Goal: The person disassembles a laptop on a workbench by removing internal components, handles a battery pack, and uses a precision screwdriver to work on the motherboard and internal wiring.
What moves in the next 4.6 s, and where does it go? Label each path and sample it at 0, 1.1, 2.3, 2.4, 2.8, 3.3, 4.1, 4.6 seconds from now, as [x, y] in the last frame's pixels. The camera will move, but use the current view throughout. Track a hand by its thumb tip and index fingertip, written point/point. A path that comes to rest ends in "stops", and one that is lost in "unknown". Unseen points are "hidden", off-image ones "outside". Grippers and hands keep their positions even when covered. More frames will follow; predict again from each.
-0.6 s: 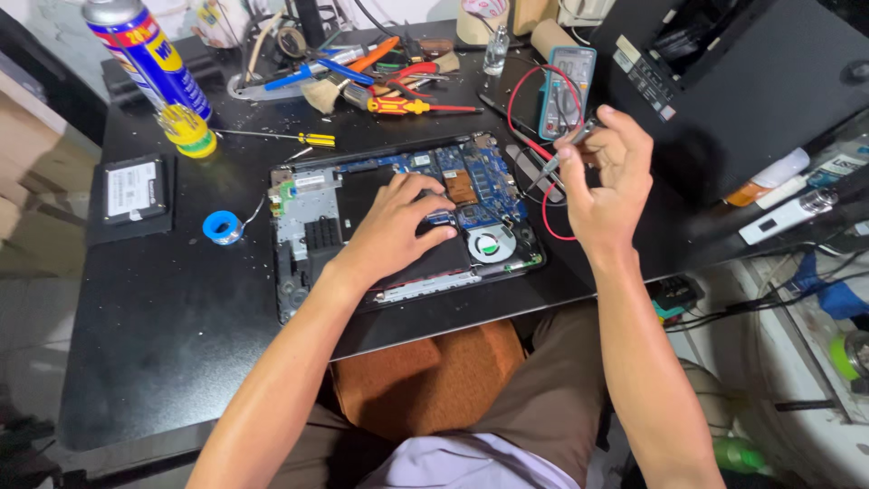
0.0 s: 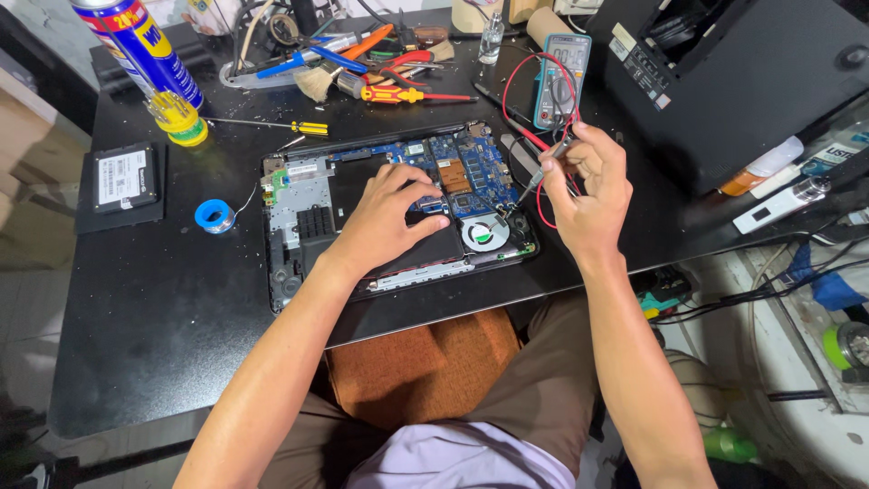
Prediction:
metal tweezers: [543, 171] [567, 191] [549, 182] [548, 182] [529, 174] [521, 167] [527, 168] [538, 171]
right hand: [547, 161]/[579, 125] [579, 186]/[624, 165] [554, 177]/[592, 147] [553, 176]/[589, 145] [522, 177]/[551, 131] [518, 182]/[540, 130] [521, 181]/[546, 129] [517, 181]/[560, 134]

